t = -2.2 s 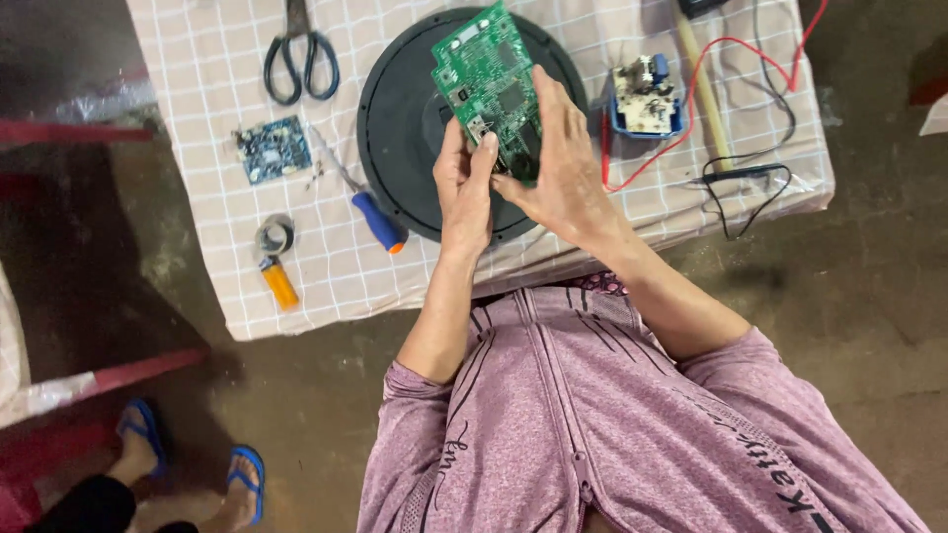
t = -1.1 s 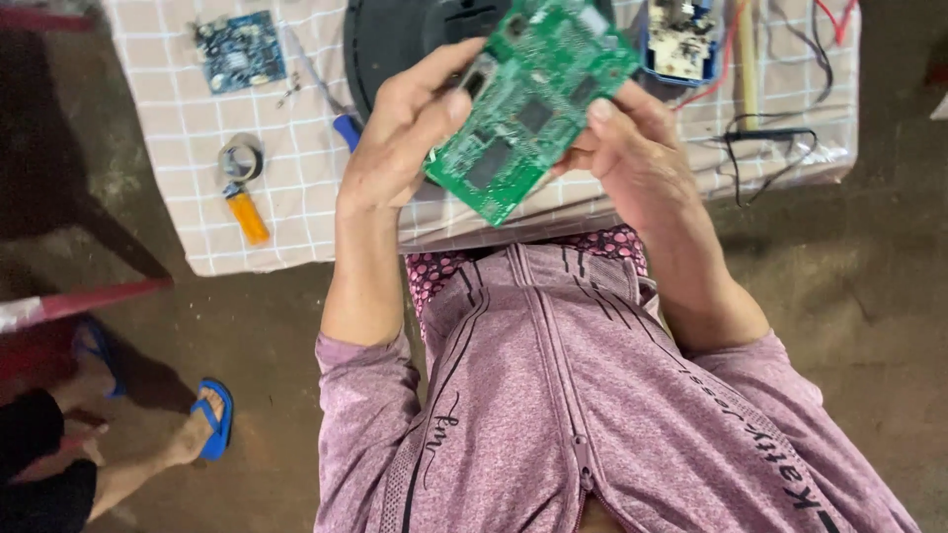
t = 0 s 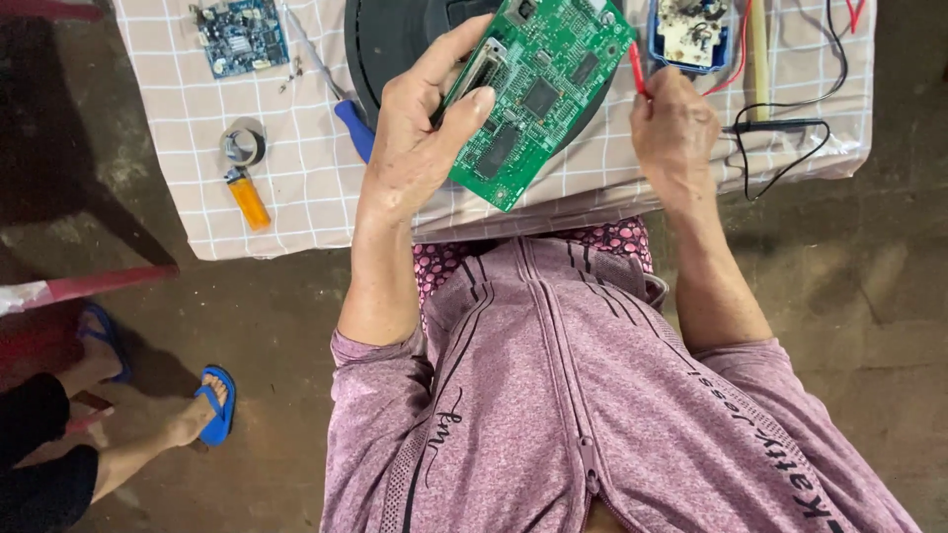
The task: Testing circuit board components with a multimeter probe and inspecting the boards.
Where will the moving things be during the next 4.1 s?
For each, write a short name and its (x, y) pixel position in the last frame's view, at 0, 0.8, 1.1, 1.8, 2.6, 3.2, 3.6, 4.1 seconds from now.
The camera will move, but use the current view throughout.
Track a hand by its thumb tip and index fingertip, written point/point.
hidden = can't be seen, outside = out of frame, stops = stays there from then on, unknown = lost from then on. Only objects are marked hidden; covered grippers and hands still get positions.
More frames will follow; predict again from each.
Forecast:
green circuit board: (536, 93) (554, 109) (559, 112) (557, 118) stops
red multimeter probe: (640, 78) (629, 148) (610, 159) (603, 170) (610, 176) stops
left hand: (489, 91)/(488, 18) (507, 110)/(509, 35) (510, 116)/(512, 39) (506, 122)/(506, 42) (503, 118)/(504, 45) (510, 127)/(511, 50) stops
right hand: (650, 97)/(654, 96) (633, 150)/(629, 138) (614, 157)/(609, 148) (607, 173)/(600, 164) (617, 173)/(603, 169) (603, 178)/(596, 174) (607, 175)/(596, 169) (612, 173)/(597, 171)

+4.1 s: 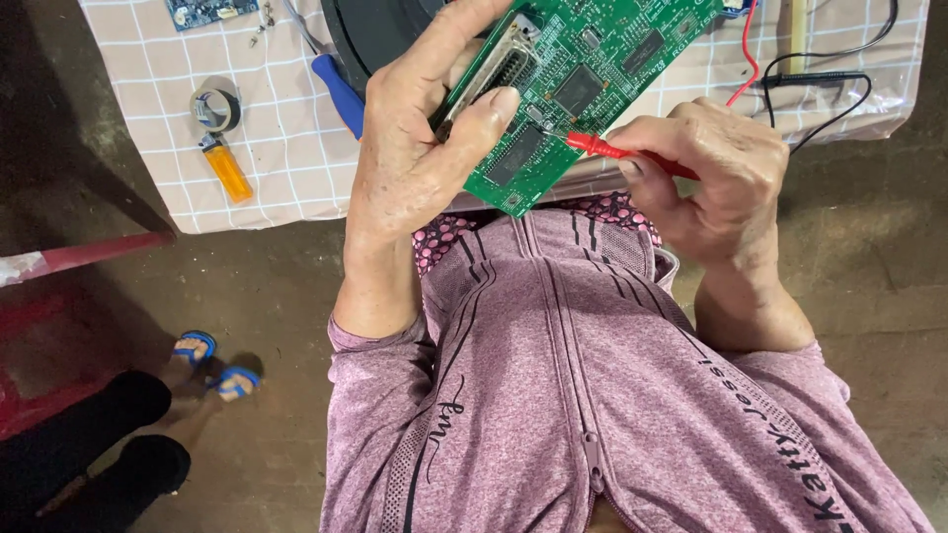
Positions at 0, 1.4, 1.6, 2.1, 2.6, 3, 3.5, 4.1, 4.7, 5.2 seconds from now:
green circuit board: (575, 84) (578, 88) (577, 89) (580, 91) (572, 93) (570, 97) (580, 109) (583, 109) (580, 105) (575, 110)
red multimeter probe: (627, 154) (618, 154) (625, 157) (626, 161) (648, 152) (651, 144) (621, 133) (610, 120) (595, 118) (604, 121)
left hand: (510, 88)/outside (515, 100)/(512, 3) (513, 101)/(511, 5) (517, 104)/(515, 8) (505, 99)/(504, 6) (505, 96)/(508, 4) (514, 105)/(528, 14) (514, 95)/(535, 16) (481, 48)/(543, 23) (469, 40)/(549, 27)
right hand: (629, 147)/(611, 142) (621, 150)/(603, 145) (625, 152)/(607, 147) (629, 156)/(608, 145) (640, 151)/(634, 136) (646, 142)/(642, 131) (626, 138)/(626, 115) (615, 114)/(609, 103) (602, 111)/(594, 102) (612, 111)/(602, 109)

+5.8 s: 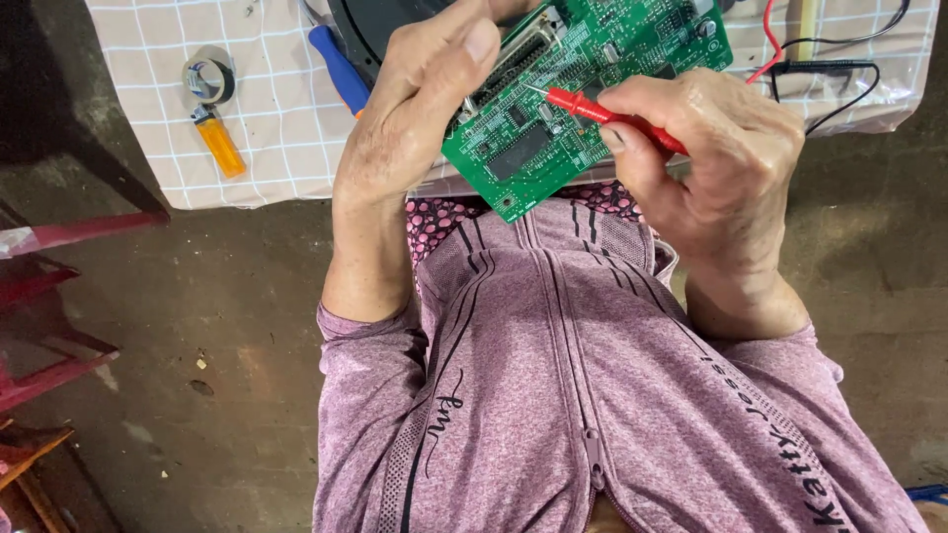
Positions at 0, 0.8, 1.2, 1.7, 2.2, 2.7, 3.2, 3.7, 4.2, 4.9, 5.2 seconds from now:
green circuit board: (579, 90) (574, 87) (576, 93) (572, 80) (556, 73) (553, 55) (540, 58) (535, 68) (536, 70) (534, 73) (525, 88)
red multimeter probe: (610, 117) (620, 114) (619, 109) (609, 106) (627, 102) (606, 106) (607, 114) (597, 115) (591, 125) (596, 120) (636, 106)
left hand: (488, 34)/outside (517, 109)/(541, 7) (524, 100)/outside (521, 110)/(538, 0) (511, 108)/(522, 16) (510, 107)/(517, 11) (478, 139)/(514, 23) (481, 134)/(514, 28) (487, 121)/(518, 30) (480, 132)/(516, 32) (488, 118)/(501, 33)
right hand: (613, 102)/(606, 102) (620, 108)/(617, 102) (620, 105)/(616, 97) (617, 98)/(600, 95) (637, 106)/(619, 89) (620, 111)/(600, 90) (617, 111)/(596, 103) (602, 113)/(588, 101) (597, 117)/(577, 110) (606, 109)/(583, 109) (647, 97)/(626, 90)

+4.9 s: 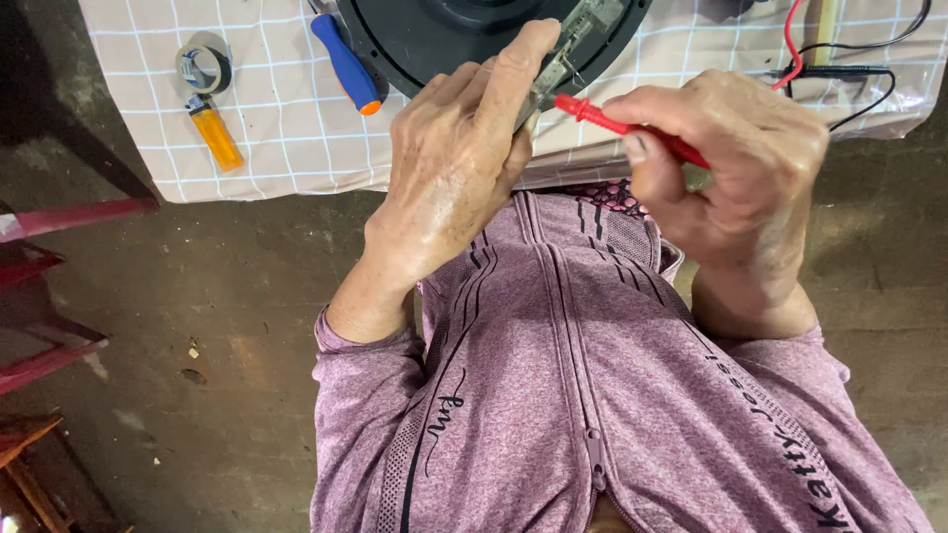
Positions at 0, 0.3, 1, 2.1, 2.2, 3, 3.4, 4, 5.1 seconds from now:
green circuit board: (554, 71) (547, 88) (526, 105) (507, 132) (504, 132) (492, 116) (475, 110) (471, 123) (467, 154)
red multimeter probe: (624, 126) (663, 111) (654, 112) (666, 51) (659, 58) (676, 84) (692, 120) (686, 136) (672, 165)
left hand: (493, 130)/(539, 29) (506, 118)/(524, 29) (475, 104)/(477, 33) (447, 136)/(466, 60) (445, 133)/(467, 60) (430, 110)/(451, 28) (406, 97)/(426, 21) (401, 117)/(421, 35) (400, 147)/(424, 73)
right hand: (636, 117)/(608, 113) (676, 103)/(652, 94) (665, 110)/(643, 98) (667, 90)/(634, 63) (648, 96)/(630, 59) (688, 88)/(681, 50) (668, 117)/(664, 96) (669, 127)/(655, 112) (659, 168)/(625, 142)

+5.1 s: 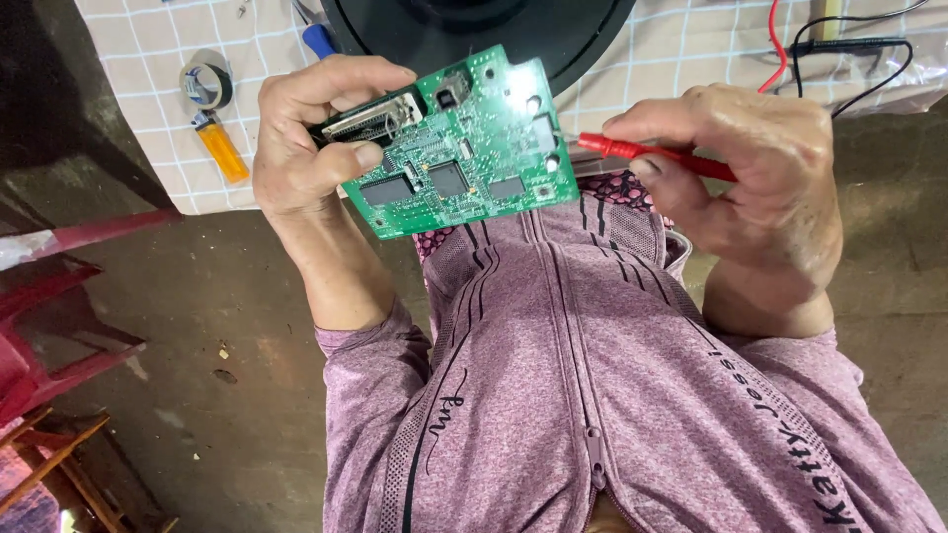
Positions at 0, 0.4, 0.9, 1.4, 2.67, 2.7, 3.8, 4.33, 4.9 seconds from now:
green circuit board: (450, 152) (472, 115) (495, 122) (490, 129) (514, 109) (516, 109) (526, 111) stops
red multimeter probe: (652, 154) (666, 92) (629, 72) (621, 72) (579, 100) (581, 97) (581, 116) (568, 120) (551, 133)
left hand: (382, 150)/(403, 74) (413, 114)/(412, 41) (443, 143)/(419, 69) (433, 146)/(412, 74) (459, 117)/(462, 32) (461, 119)/(462, 32) (453, 107)/(479, 37) (451, 109)/(480, 31) (459, 98)/(498, 32)
right hand: (637, 158)/(605, 132) (663, 93)/(644, 63) (639, 72)/(610, 41) (630, 77)/(602, 47) (583, 84)/(567, 81) (583, 84)/(570, 80) (582, 99)/(564, 96) (568, 101)/(551, 101) (555, 108)/(531, 114)

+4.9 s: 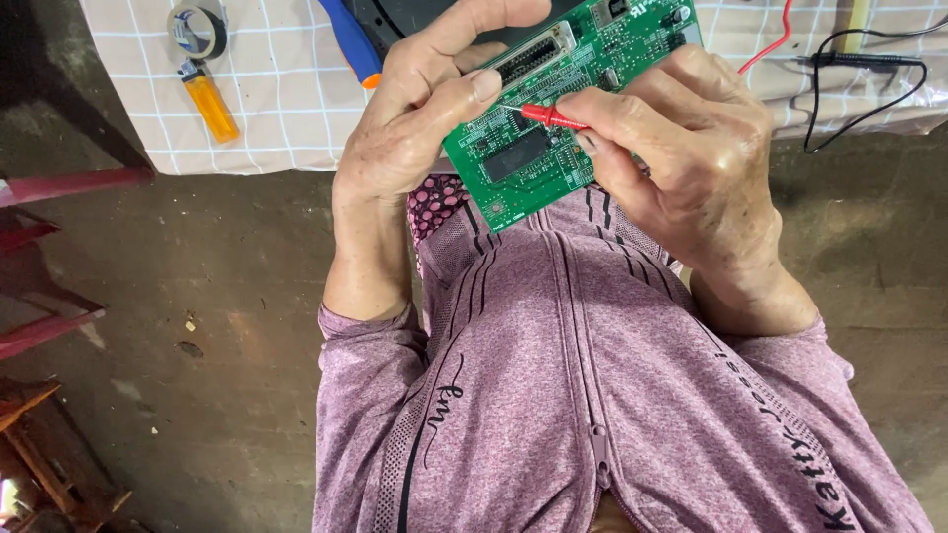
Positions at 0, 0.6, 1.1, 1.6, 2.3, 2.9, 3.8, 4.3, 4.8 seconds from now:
green circuit board: (569, 102) (565, 101) (559, 96) (553, 62) (553, 55) (554, 50) (558, 56) (564, 49) (497, 29)
red multimeter probe: (584, 124) (584, 117) (596, 122) (600, 109) (597, 98) (590, 112) (589, 112) (591, 116) (670, 4)
left hand: (499, 76)/(543, 9) (464, 23)/(549, 21) (504, 100)/(527, 14) (500, 96)/(512, 3) (500, 105)/(519, 2) (493, 112)/(521, 3) (498, 120)/(528, 11) (509, 102)/(519, 12) (424, 84)/outside
right hand: (590, 98)/(566, 102) (593, 94)/(568, 94) (600, 107)/(577, 101) (606, 99)/(585, 90) (596, 85)/(584, 73) (588, 95)/(576, 89) (595, 99)/(573, 93) (605, 102)/(580, 98) (690, 13)/outside

